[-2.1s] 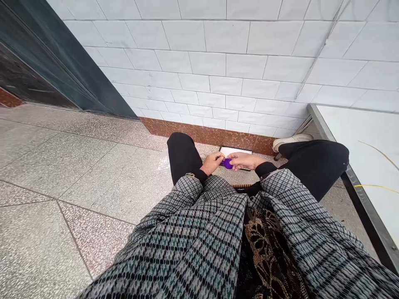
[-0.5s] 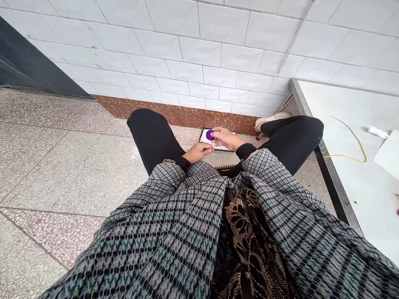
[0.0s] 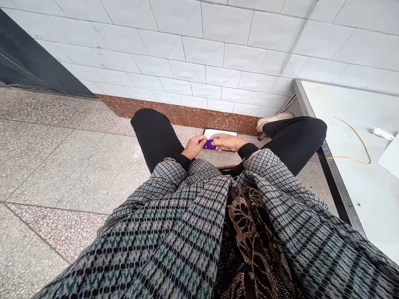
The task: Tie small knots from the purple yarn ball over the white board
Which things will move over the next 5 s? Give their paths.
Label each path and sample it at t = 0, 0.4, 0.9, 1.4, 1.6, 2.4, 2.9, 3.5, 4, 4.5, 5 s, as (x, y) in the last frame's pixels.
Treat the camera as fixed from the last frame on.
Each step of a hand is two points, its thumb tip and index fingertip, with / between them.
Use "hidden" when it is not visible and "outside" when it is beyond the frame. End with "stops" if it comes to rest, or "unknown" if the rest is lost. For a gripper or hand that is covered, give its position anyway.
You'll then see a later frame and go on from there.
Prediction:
large purple yarn ball: (211, 145) (215, 137) (213, 136) (213, 148) (211, 140) (210, 148) (216, 143) (214, 136) (212, 148) (218, 138) (210, 146)
left hand: (206, 141)/(206, 144) (213, 152)/(212, 155) (213, 150)/(211, 153) (208, 143)/(207, 145) (210, 144)/(208, 148) (206, 141)/(207, 144) (211, 147)/(210, 149) (213, 150)/(212, 153) (208, 142)/(208, 145) (213, 151)/(211, 154) (209, 143)/(208, 145)
right hand: (210, 147)/(209, 143) (214, 142)/(215, 135) (211, 138)/(213, 135) (212, 152)/(212, 149) (210, 143)/(209, 138) (209, 150)/(208, 146) (214, 146)/(216, 140) (212, 137)/(215, 134) (210, 151)/(210, 146) (215, 142)/(218, 135) (210, 150)/(209, 145)

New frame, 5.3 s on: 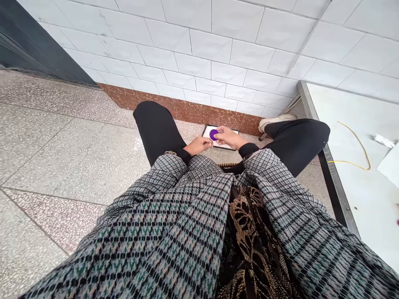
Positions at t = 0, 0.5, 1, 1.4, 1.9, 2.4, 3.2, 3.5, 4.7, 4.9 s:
large purple yarn ball: (214, 135) (211, 147) (217, 124) (214, 127) (215, 126) (210, 140) (210, 140) (217, 134) (213, 132) (215, 136)
left hand: (213, 146)/(210, 148) (208, 139)/(208, 142) (208, 152)/(208, 154) (205, 141)/(208, 121) (213, 139)/(213, 142) (207, 136)/(208, 139) (212, 139)/(208, 143) (214, 148)/(212, 151) stops
right hand: (213, 137)/(214, 132) (209, 148)/(210, 144) (216, 124)/(218, 121) (212, 129)/(213, 124) (215, 126)/(217, 123) (210, 142)/(211, 137) (208, 142)/(211, 139) (213, 135)/(218, 131) (212, 133)/(213, 131) (216, 137)/(218, 132)

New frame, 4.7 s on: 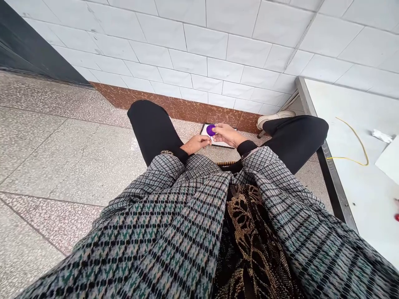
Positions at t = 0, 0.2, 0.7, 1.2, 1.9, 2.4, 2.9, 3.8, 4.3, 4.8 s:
large purple yarn ball: (211, 130) (213, 134) (209, 133) (210, 132) (208, 131) (209, 143) (214, 140) (208, 141) (207, 139) (206, 136)
left hand: (212, 143)/(209, 146) (213, 146)/(210, 147) (207, 136)/(205, 139) (208, 136)/(206, 140) (208, 138)/(207, 141) (205, 135)/(204, 138) (211, 146)/(208, 148) (204, 135)/(203, 139) (211, 148)/(209, 150) (206, 137)/(205, 140)
right hand: (210, 131)/(211, 129) (214, 135)/(216, 130) (207, 135)/(206, 131) (208, 134)/(205, 131) (208, 133)/(207, 130) (209, 145)/(208, 142) (212, 145)/(212, 141) (208, 144)/(207, 138) unknown

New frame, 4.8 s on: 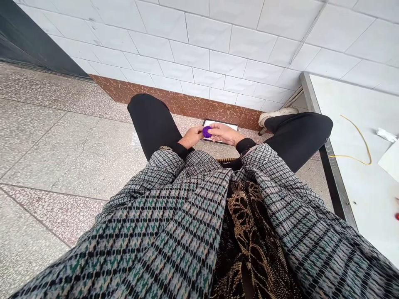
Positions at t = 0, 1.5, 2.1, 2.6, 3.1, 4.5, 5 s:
large purple yarn ball: (207, 132) (211, 128) (208, 133) (215, 130) (210, 128) (211, 124) (211, 141)
left hand: (207, 134)/(206, 136) (213, 146)/(209, 147) (209, 136)/(205, 138) (212, 141)/(209, 144) (209, 135)/(207, 138) (212, 143)/(209, 145) (207, 135)/(206, 137)
right hand: (206, 133)/(208, 130) (210, 128)/(213, 126) (207, 135)/(207, 131) (213, 133)/(214, 128) (208, 126)/(211, 127) (210, 126)/(213, 122) (210, 143)/(211, 139)

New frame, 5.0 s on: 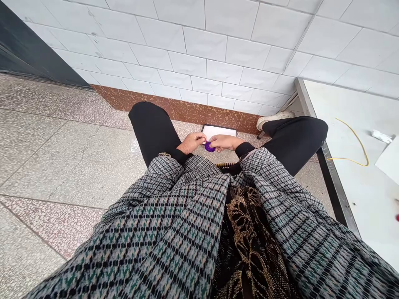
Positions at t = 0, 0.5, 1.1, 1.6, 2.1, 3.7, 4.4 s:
large purple yarn ball: (210, 146) (211, 140) (212, 132) (207, 134) (211, 144) hidden (213, 133)
left hand: (206, 140)/(205, 142) (210, 148)/(208, 150) (211, 151)/(209, 153) (206, 141)/(206, 144) (206, 140)/(205, 142) (210, 146)/(208, 148) (212, 150)/(210, 153)

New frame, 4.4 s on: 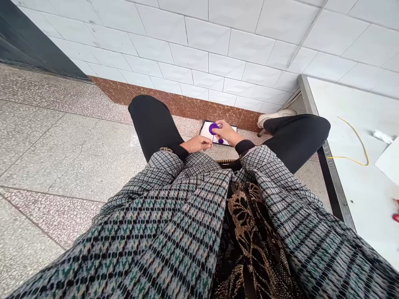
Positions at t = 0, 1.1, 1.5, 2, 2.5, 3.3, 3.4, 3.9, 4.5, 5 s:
large purple yarn ball: (213, 129) (210, 138) (212, 126) (208, 133) (215, 135) (215, 138) (213, 143) (214, 124) (212, 125) (211, 143)
left hand: (212, 147)/(210, 149) (204, 133)/(204, 136) (211, 146)/(209, 148) (207, 135)/(204, 138) (210, 143)/(209, 145) (210, 141)/(207, 144) (208, 137)/(206, 139) (212, 146)/(209, 148) (210, 140)/(208, 142) (208, 136)/(206, 138)
right hand: (212, 131)/(215, 125) (209, 140)/(208, 138) (211, 126)/(214, 122) (207, 135)/(208, 130) (211, 137)/(215, 131) (212, 140)/(214, 135) (211, 145)/(212, 144) (212, 124)/(216, 122) (211, 125)/(211, 123) (211, 147)/(211, 143)

